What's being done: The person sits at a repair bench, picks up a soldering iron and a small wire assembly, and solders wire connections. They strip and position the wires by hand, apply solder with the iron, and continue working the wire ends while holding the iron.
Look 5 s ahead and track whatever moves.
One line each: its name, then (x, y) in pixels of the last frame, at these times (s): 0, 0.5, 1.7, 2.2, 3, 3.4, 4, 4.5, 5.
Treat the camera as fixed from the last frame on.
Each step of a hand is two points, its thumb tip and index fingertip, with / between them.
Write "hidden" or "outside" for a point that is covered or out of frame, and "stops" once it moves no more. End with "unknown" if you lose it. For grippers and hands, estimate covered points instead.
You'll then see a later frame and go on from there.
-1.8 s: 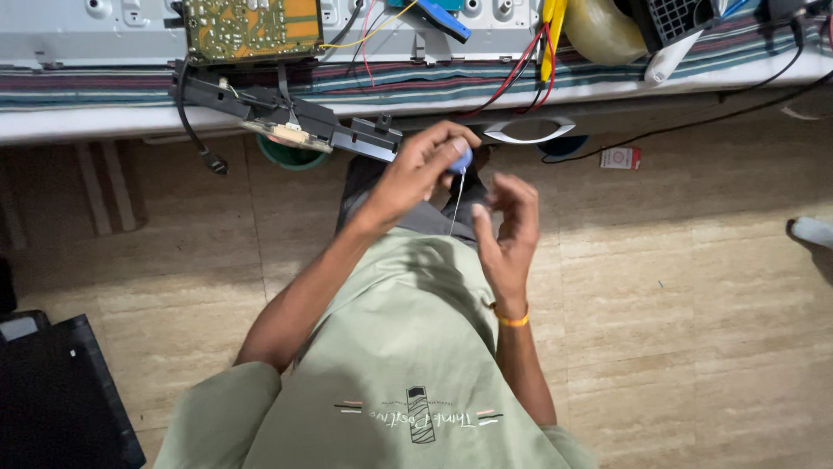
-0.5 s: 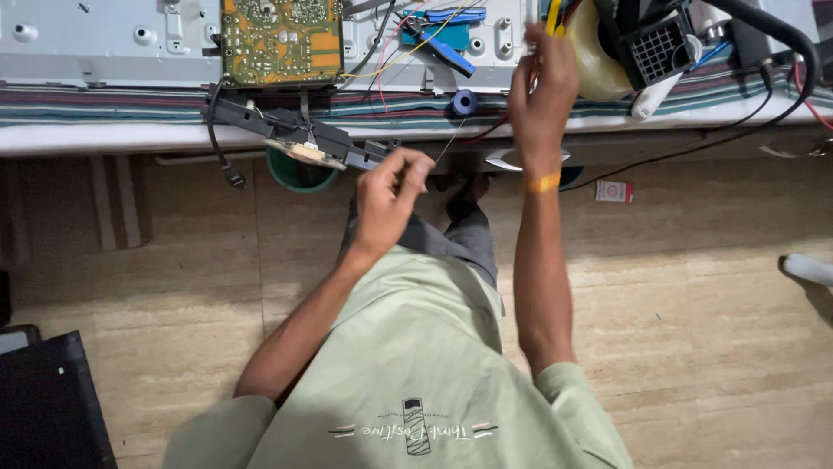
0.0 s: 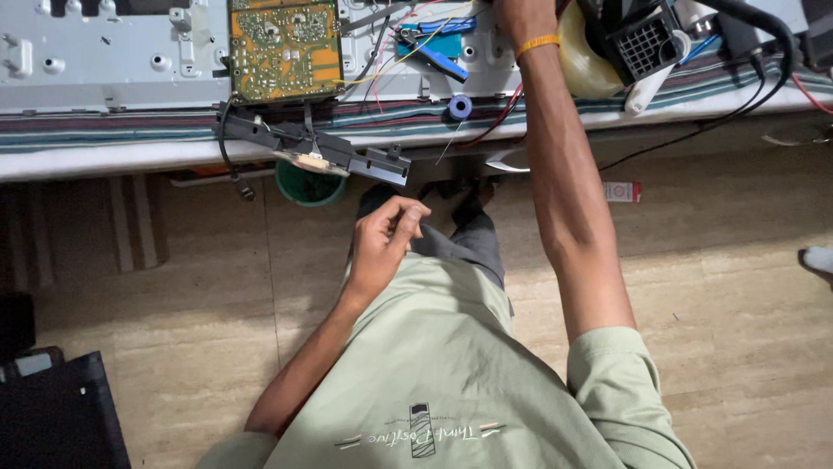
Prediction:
bunch of thin red, yellow and black wires: (387, 65) hidden (434, 176) (431, 171) (425, 154) (427, 160) (490, 186) (514, 177) (496, 167)
left hand: (419, 209)/(426, 213) (462, 194)/(471, 189) (388, 14)/(429, 31) (409, 18)/(456, 22) (402, 24)/(442, 11) (406, 15)/(451, 31) (536, 173)/(536, 201) (518, 191)/(527, 200) (492, 169)/(498, 179)

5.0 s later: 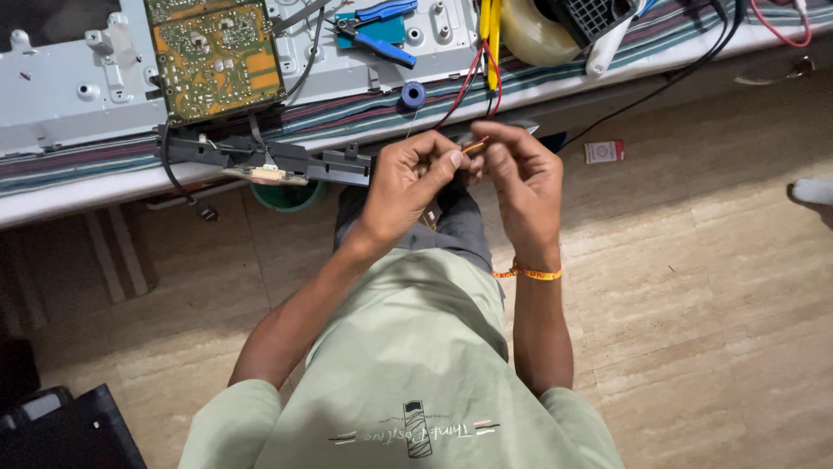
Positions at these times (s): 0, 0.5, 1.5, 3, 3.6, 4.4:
bunch of thin red, yellow and black wires: (456, 156) (432, 168) (373, 188) (392, 196) (314, 249) (357, 210)
blue-handled wire cutters: (372, 30) (372, 30) (409, 17) (429, 204) (409, 169) (398, 28)
left hand: (455, 157)/(463, 166) (441, 164)/(446, 157) (387, 149)/(397, 141) (417, 186)/(421, 180) (275, 209)/(264, 216) (363, 213)/(356, 184)
right hand: (491, 148)/(480, 129) (452, 155)/(452, 148) (427, 49)/(422, 6) (438, 219)/(435, 186) (414, 176)/(428, 148) (429, 6)/outside

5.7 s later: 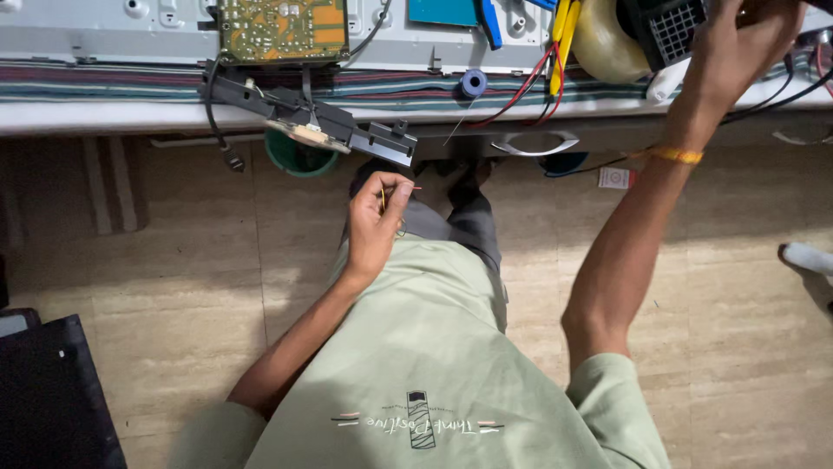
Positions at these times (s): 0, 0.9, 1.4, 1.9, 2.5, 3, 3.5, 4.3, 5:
bunch of thin red, yellow and black wires: (388, 197) (407, 190) (452, 191) (449, 206) (437, 190) (454, 186) (450, 187) (447, 200) (414, 213)
grey soldering iron: hidden (604, 214) (521, 231) (525, 223) (515, 235) (497, 253) (497, 253) (502, 229) (588, 244)
left hand: (408, 187)/(410, 191) (421, 187)/(420, 190) (470, 178)/(464, 181) (474, 201)/(471, 202) (459, 188)/(456, 188) (468, 183)/(460, 188) (467, 185)/(457, 188) (465, 203)/(456, 197) (441, 216)/(436, 219)
right hand: outside (603, 202)/(612, 185) (503, 210)/(518, 198) (492, 199)/(519, 185) (501, 216)/(512, 193) (482, 230)/(501, 219) (482, 230)/(498, 217) (474, 198)/(488, 198) (571, 219)/(587, 217)

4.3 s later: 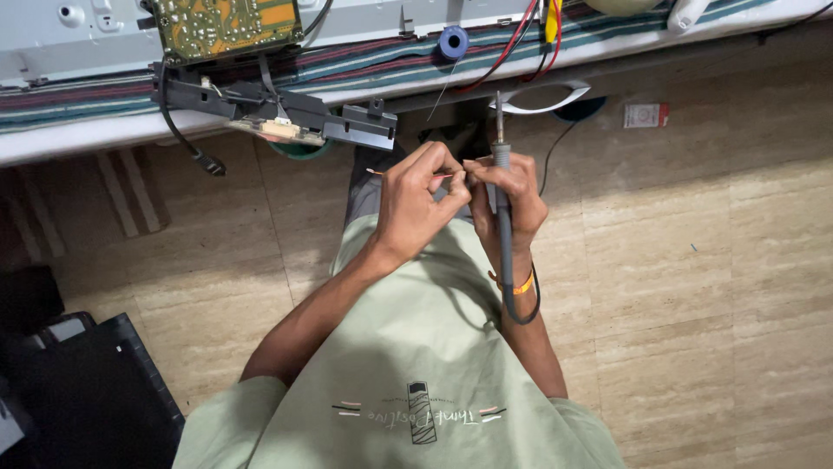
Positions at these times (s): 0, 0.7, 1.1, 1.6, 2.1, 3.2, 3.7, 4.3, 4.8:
bunch of thin red, yellow and black wires: (440, 176) (407, 193) (444, 180) (455, 195) (441, 205) (435, 186) (440, 189) (442, 210) (424, 197)
grey soldering iron: (502, 202) (604, 204) (642, 206) (510, 217) (524, 214) (515, 242) (515, 239) (502, 219) (615, 185)
left hand: (460, 177)/(450, 172) (437, 192)/(431, 196) (461, 187)/(462, 169) (467, 204)/(475, 160) (465, 195)/(467, 188) (467, 172)/(462, 169) (467, 174)/(461, 172) (469, 197)/(462, 196) (449, 188)/(445, 177)
right hand: (470, 170)/(483, 170) (583, 178)/(602, 175) (632, 177)/(648, 172) (474, 196)/(497, 187) (496, 194)/(513, 182) (495, 212)/(509, 207) (498, 213)/(510, 206) (481, 187)/(491, 186) (608, 163)/(625, 161)

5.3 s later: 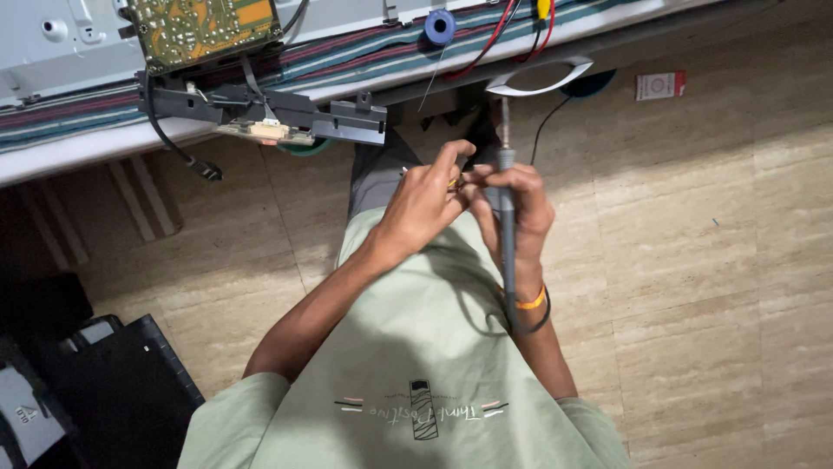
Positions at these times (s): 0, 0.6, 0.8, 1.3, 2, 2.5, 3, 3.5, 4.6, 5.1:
bunch of thin red, yellow and black wires: (450, 185) (406, 186) (399, 189) (454, 190) (448, 161) (449, 160) (448, 162) (447, 182) (427, 168) (428, 169)
grey soldering iron: (506, 208) (497, 205) (497, 202) (537, 196) (518, 229) (516, 227) (513, 225) (502, 200) (706, 155) hidden
left hand: (467, 192)/(470, 145) (453, 193)/(464, 135) (454, 191)/(464, 131) (477, 186)/(477, 174) (466, 156)/(463, 148) (468, 152)/(461, 151) (466, 152)/(461, 153) (462, 176)/(454, 176) (444, 158)/(447, 162) (441, 161)/(447, 164)
right hand: (475, 191)/(496, 180) (460, 190)/(489, 168) (459, 193)/(487, 169) (501, 174)/(536, 158) (500, 199)/(512, 188) (498, 198)/(509, 186) (494, 195)/(505, 185) (480, 168)/(480, 155) (707, 123)/(715, 88) unknown

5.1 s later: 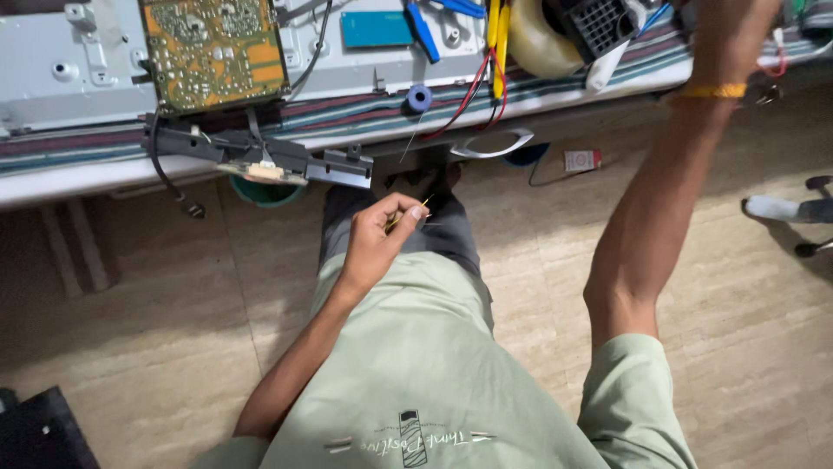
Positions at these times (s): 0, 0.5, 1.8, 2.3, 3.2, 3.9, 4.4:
bunch of thin red, yellow and black wires: (405, 218) (415, 191) (444, 192) (472, 248) (473, 258) (480, 220) hidden
left hand: (417, 210)/(422, 214) (424, 188)/(433, 192) (426, 183)/(437, 176) (434, 202)/(428, 161) (460, 216)/(464, 197) (475, 231)/(477, 210) (488, 216)/(483, 198)

